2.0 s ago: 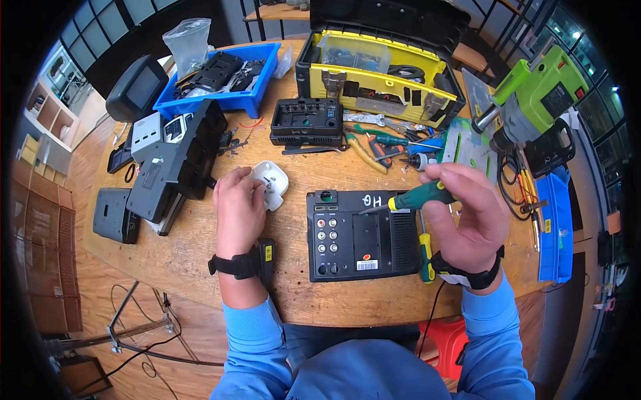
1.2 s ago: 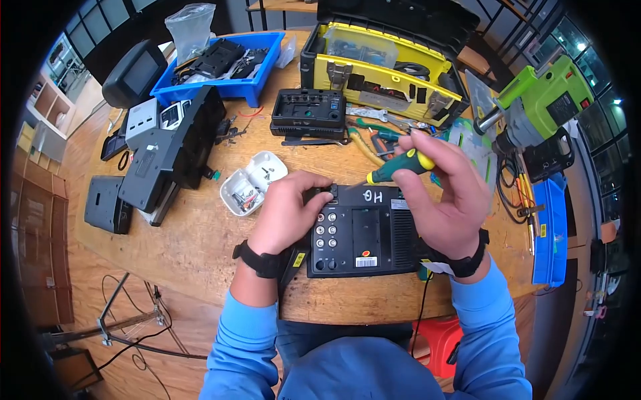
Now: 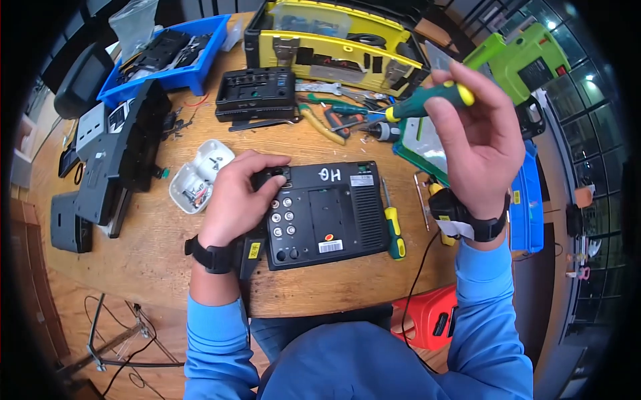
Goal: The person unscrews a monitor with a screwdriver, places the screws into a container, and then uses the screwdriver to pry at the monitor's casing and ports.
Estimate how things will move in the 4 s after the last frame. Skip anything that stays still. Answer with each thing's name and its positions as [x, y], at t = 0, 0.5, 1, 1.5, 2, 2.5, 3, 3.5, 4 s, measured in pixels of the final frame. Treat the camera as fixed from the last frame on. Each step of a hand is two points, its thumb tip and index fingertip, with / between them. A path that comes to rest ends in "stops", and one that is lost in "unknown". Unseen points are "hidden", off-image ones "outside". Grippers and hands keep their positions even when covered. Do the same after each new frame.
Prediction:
green screwdriver with yellow end cap: [413, 107] [465, 166] [371, 124] [321, 127] [310, 135] [308, 138] [297, 125] [279, 142] [281, 136]
right hand: [426, 113]/[448, 70] [472, 177]/[496, 152] [376, 128]/[390, 89] [326, 128]/[332, 86] [313, 140]/[314, 100] [314, 141]/[315, 101] [264, 122]/[274, 104] [277, 84]/[273, 123] [272, 88]/[274, 121]

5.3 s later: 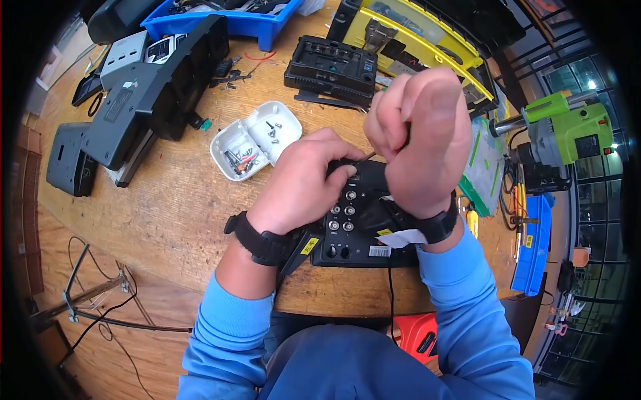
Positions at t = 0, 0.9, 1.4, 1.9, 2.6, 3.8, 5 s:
green screwdriver with yellow end cap: [406, 134] [438, 148] [387, 131] [404, 133] [407, 134] [404, 134] [498, 221]
right hand: [456, 82]/[404, 109] [448, 107]/[428, 150] [381, 123]/[376, 77] [397, 142]/[386, 107] [399, 146]/[401, 92] [410, 151]/[402, 100] [493, 246]/[515, 240]

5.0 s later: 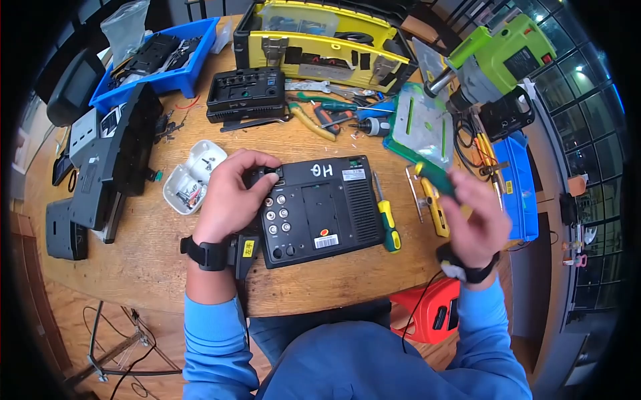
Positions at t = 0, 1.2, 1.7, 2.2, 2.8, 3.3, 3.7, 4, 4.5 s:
green screwdriver with yellow end cap: [433, 176] [403, 224] [399, 232] stops
screwdriver with yellow-and-green patterned handle: [387, 218] [387, 218] [395, 212] [422, 178] [278, 142] [271, 144] [264, 144] [265, 138] [255, 140]
right hand: [436, 203]/[454, 189] [393, 257]/[386, 230] [409, 241]/[400, 226] [467, 173]/[464, 147] [308, 124]/[301, 96] [304, 126]/[297, 98] [293, 128]/[279, 101] [290, 128]/[283, 99] [263, 135]/[267, 110]

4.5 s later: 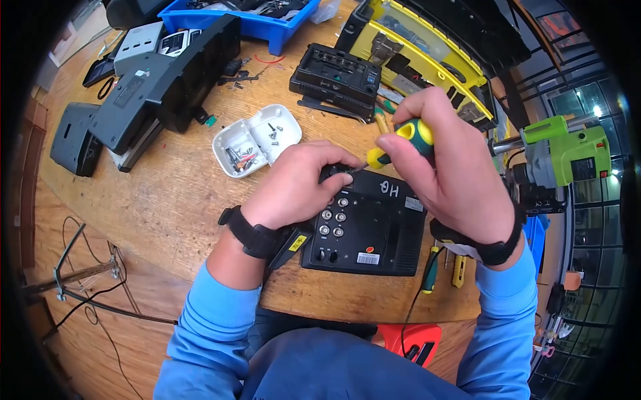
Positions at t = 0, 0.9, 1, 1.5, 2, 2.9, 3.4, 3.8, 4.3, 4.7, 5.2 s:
screwdriver with yellow-and-green patterned handle: [394, 148] [389, 149] [393, 149] [393, 160] [395, 155] [389, 151] [387, 154] [389, 157] [388, 162] [390, 161] [395, 150]
right hand: [386, 142]/[401, 118] [380, 154]/[408, 107] [388, 157]/[410, 112] [406, 171]/[407, 127] [396, 169]/[406, 118] [405, 159]/[398, 114] [401, 166]/[398, 124] [404, 173]/[401, 129] [408, 177]/[395, 143] [400, 183]/[396, 146] [402, 157]/[411, 120]

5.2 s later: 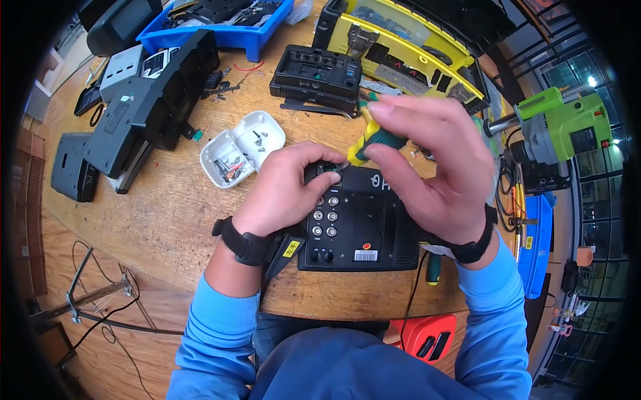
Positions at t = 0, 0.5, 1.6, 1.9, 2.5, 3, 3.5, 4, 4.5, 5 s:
screwdriver with yellow-and-green patterned handle: [372, 143] [371, 140] [368, 152] [363, 149] [368, 147] [366, 152] [367, 151] [368, 152] [387, 133] [381, 135]
right hand: [378, 149]/[379, 109] [392, 145]/[381, 113] [379, 161]/[358, 117] [377, 160]/[356, 114] [387, 158]/[360, 117] [375, 167]/[358, 113] [379, 168]/[360, 128] [377, 166]/[366, 123] [382, 145]/[390, 90] [368, 151]/[370, 95]

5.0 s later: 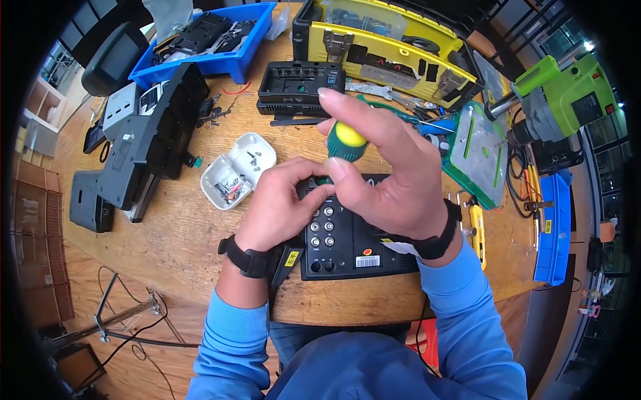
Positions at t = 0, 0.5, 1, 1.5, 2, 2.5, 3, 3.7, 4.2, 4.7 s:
screwdriver with yellow-and-green patterned handle: [345, 146] [335, 141] [341, 140] [346, 143] [340, 150] [349, 149] [343, 150] [350, 148] [334, 153] [351, 150]
right hand: [338, 163]/[322, 109] [335, 153]/[317, 106] [349, 147]/[334, 93] [346, 151]/[336, 107] [335, 163]/[319, 115] [358, 154]/[334, 109] [351, 163]/[323, 117] [327, 162]/[338, 114] [333, 172]/[311, 119] [345, 159]/[326, 113]

